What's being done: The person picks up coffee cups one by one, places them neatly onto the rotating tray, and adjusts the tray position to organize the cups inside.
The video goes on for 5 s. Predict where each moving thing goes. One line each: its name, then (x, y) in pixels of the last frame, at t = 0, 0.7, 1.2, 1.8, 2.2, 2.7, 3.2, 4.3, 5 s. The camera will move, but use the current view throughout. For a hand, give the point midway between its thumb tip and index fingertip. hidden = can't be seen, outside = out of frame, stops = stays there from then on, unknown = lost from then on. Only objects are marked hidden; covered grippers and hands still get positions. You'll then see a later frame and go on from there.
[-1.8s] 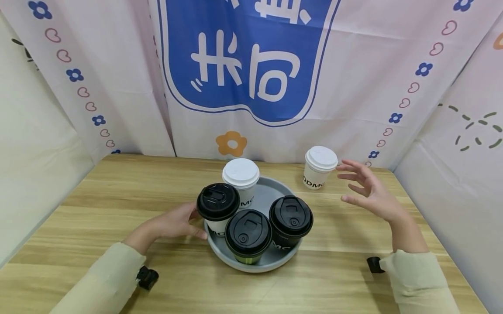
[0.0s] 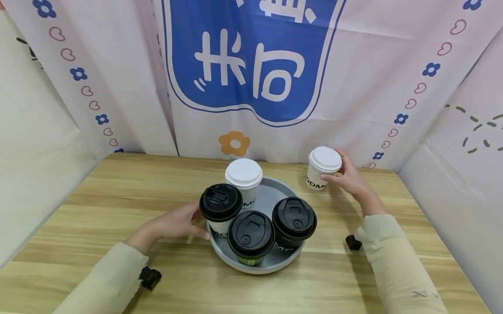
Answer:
white coffee cup with white lid: (322, 168) (321, 168) (323, 171) (330, 172) (336, 178) (341, 181) (345, 181) (341, 182) (341, 182)
right hand: (321, 161) (318, 162) (320, 163) (327, 164) (332, 170) (337, 173) stops

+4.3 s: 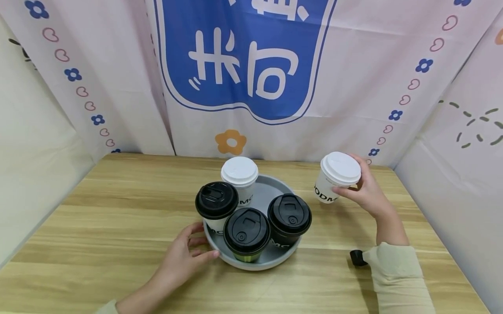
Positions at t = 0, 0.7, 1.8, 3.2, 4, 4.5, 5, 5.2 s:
left hand: (207, 236) (206, 234) (201, 217) (202, 208) (201, 229) (207, 237) (211, 238) (211, 236)

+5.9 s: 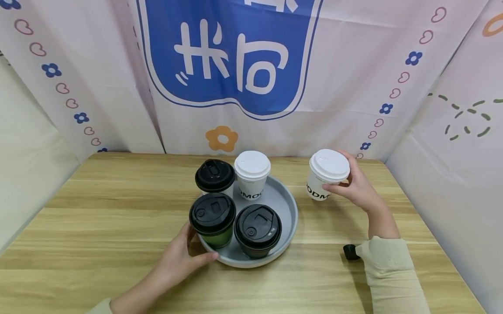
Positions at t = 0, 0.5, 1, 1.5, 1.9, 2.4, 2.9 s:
white coffee cup with white lid: (326, 175) (327, 174) (327, 171) (320, 173) (306, 182) (293, 193) (283, 203)
left hand: (203, 231) (202, 227) (200, 223) (199, 220) (198, 219) unknown
right hand: (321, 168) (322, 167) (324, 165) (317, 169) (302, 177) (288, 187) (278, 196)

